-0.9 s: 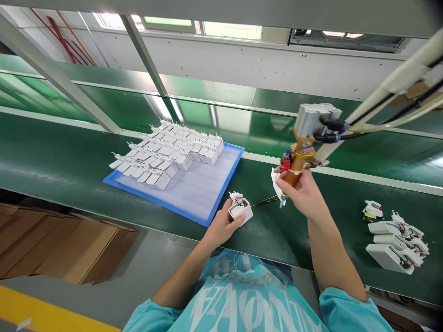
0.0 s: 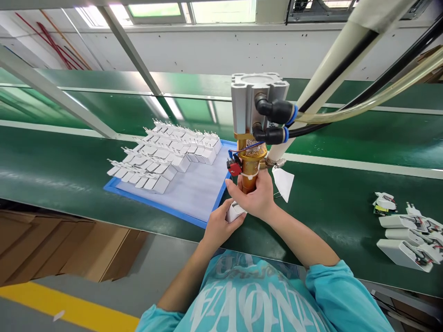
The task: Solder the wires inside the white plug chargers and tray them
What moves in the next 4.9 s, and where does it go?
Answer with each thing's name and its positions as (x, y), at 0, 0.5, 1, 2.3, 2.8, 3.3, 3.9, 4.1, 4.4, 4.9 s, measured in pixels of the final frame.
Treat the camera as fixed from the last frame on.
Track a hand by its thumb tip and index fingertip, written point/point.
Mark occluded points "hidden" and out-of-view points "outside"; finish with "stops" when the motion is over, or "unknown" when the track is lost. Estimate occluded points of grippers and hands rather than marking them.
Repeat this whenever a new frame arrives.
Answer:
gold pneumatic dispenser gun: (251, 155) (250, 156) (251, 158) (254, 162) (259, 158) (270, 145) (274, 139) (275, 137) (274, 137) (272, 139)
white plug charger: (235, 211) (236, 211) (237, 211) (244, 220) (246, 213) (231, 204) (215, 196) (200, 188) stops
left hand: (243, 214)/(240, 204) (244, 214)/(241, 204) (245, 215)/(242, 206) (257, 218)/(247, 200) (257, 216)/(249, 203) (237, 210)/(230, 197) (218, 198)/(214, 193) (207, 191)/(202, 186) (206, 186)/(205, 183) (202, 188)/(207, 184)
right hand: (228, 181)/(239, 174) (233, 181)/(236, 178) (232, 183)/(238, 175) (227, 190)/(236, 190) (228, 189)/(241, 187) (241, 170)/(251, 173) (244, 163)/(259, 161) stops

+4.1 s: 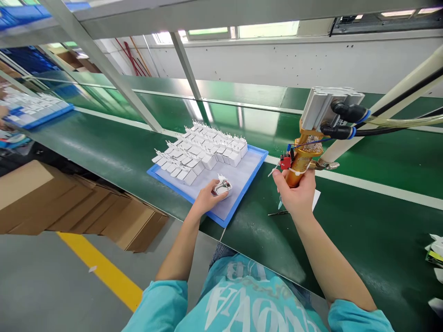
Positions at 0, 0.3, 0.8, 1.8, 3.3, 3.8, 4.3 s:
gold pneumatic dispenser gun: (307, 150) (306, 150) (304, 151) (304, 151) (326, 151) (331, 170) (349, 167)
white plug charger: outside outside outside outside outside (393, 169) (350, 177)
left hand: (228, 192)/(223, 186) (228, 187)/(227, 183) (224, 188)/(229, 185) (226, 189)/(221, 180) (272, 161)/(262, 165) (363, 174)/(350, 157) (305, 164)/(303, 155)
right hand: (273, 171)/(287, 171) (273, 171)/(287, 174) (273, 171)/(286, 174) (275, 170)/(288, 174) (316, 178)/(326, 183) (334, 198)/(335, 202) (343, 187)/(352, 200)

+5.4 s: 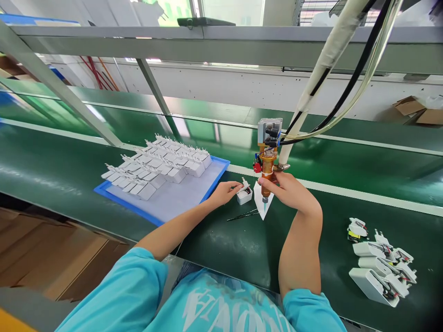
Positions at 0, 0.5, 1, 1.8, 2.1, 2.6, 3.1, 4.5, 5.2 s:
gold pneumatic dispenser gun: (268, 159) (263, 159) (228, 156) (221, 169) (222, 168) (221, 169) (217, 173) (270, 166) (280, 169)
white plug charger: (244, 195) (232, 197) (215, 223) (215, 227) (217, 227) (220, 227) (227, 236) (220, 217) (237, 215)
left hand: (242, 187)/(244, 187) (235, 204)/(236, 190) (219, 228)/(216, 215) (221, 231)/(221, 217) (223, 232)/(222, 218) (226, 230)/(223, 223) (238, 232)/(235, 220) (224, 225)/(217, 217) (238, 223)/(238, 210)
right hand: (258, 178)/(264, 188) (255, 178)/(257, 183) (206, 183)/(219, 179) (208, 191)/(214, 192) (207, 191)/(210, 190) (197, 193)/(213, 198) (191, 197)/(203, 198) (255, 184)/(265, 174) (235, 228)/(231, 219)

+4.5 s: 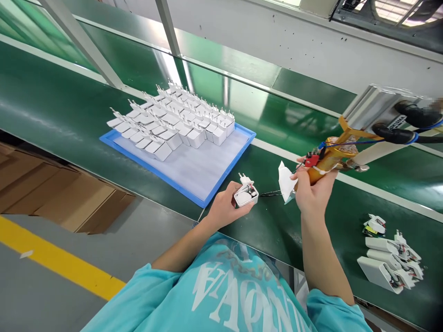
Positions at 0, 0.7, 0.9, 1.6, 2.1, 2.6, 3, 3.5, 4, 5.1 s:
gold pneumatic dispenser gun: (337, 153) (346, 171) stops
white plug charger: (246, 194) (270, 194) (270, 194) (262, 184) (258, 185) (262, 189) (262, 189) (264, 189) (254, 186) (267, 198)
black tweezers: (270, 194) (270, 194) (270, 194) (270, 194) (270, 191) (292, 220) (288, 219) (292, 215) (264, 195) hidden
left hand: (251, 203)/(244, 193) (265, 203)/(267, 191) (265, 205)/(267, 194) (262, 197)/(258, 187) (260, 193)/(252, 187) (263, 200)/(260, 190) (264, 201)/(261, 191) (263, 201)/(262, 188) (255, 188)/(249, 183) (262, 198)/(264, 187)
right hand: (298, 168)/(312, 159) (268, 210)/(264, 200) (265, 210)/(262, 201) (280, 200)/(293, 179) (272, 194)/(267, 189) (278, 213)/(282, 210) (275, 211)/(278, 207) (280, 214)/(286, 209) (271, 198)/(262, 189) (267, 200)/(267, 194)

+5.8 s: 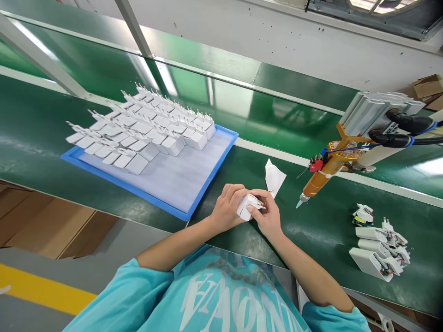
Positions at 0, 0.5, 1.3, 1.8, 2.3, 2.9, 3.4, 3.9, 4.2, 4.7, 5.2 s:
gold pneumatic dispenser gun: (337, 157) (337, 157) (337, 157) (337, 157) (337, 157) (337, 157) (337, 157) (337, 157) (330, 164) (266, 138) (252, 153)
white plug charger: (248, 207) (243, 196) (185, 146) (184, 149) (184, 149) (180, 148) stops
white plug charger: (386, 168) (386, 168) (386, 168) (386, 168) (327, 163) (289, 253) (252, 222) (244, 221) (238, 222) (227, 208) (222, 211)
left hand: (252, 207)/(251, 193) (246, 199)/(239, 194) (191, 148)/(188, 148) (188, 143)/(177, 146) (180, 140)/(175, 145) (261, 266)/(280, 217) (239, 201)/(248, 189) (242, 210)/(250, 199) (241, 215)/(248, 205) (233, 213)/(231, 200) (232, 212)/(230, 199)
right hand: (247, 205)/(251, 195) (250, 198)/(251, 192) (244, 203)/(239, 203) (347, 192)/(370, 189) (330, 143)/(334, 142) (278, 243)/(292, 239) (249, 226)/(258, 222) (261, 226)/(256, 222) (303, 204)/(322, 181) (224, 166)/(246, 166) (210, 178)/(238, 181)

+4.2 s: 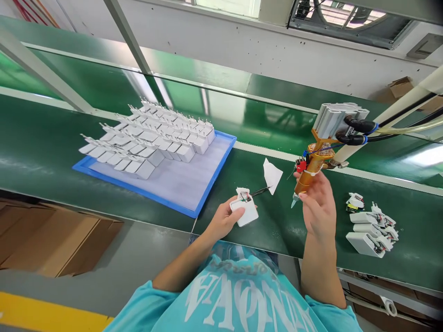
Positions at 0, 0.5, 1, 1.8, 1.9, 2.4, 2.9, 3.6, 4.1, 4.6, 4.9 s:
gold pneumatic dispenser gun: (318, 156) (264, 136) (253, 148) (253, 150) (255, 149) (249, 153) (249, 154) (276, 147) (323, 145) stops
white plug charger: (244, 209) (232, 202) (228, 204) (229, 205) (230, 205) (236, 210) (236, 206) (234, 195) (244, 192) (241, 186) (237, 180)
black tweezers: (261, 191) (261, 191) (261, 191) (261, 191) (261, 191) (261, 191) (261, 191) (261, 191) (261, 191) (254, 191) (259, 208)
left hand: (245, 207)/(251, 200) (237, 208)/(235, 197) (236, 207)/(234, 196) (236, 208)/(235, 197) (237, 209)/(235, 199) (248, 211)/(242, 193) (250, 211)/(240, 194) (240, 200)/(234, 188) (250, 199)/(247, 183) (248, 192)/(244, 180) (243, 185)/(238, 175)
right hand: (299, 191)/(313, 170) (229, 162)/(247, 161) (218, 171)/(241, 174) (221, 175)/(240, 177) (220, 176)/(238, 175) (217, 179)/(233, 180) (224, 178)/(233, 172) (257, 171)/(263, 166) (294, 182)/(308, 167) (259, 196)/(252, 193) (260, 210)/(257, 210)

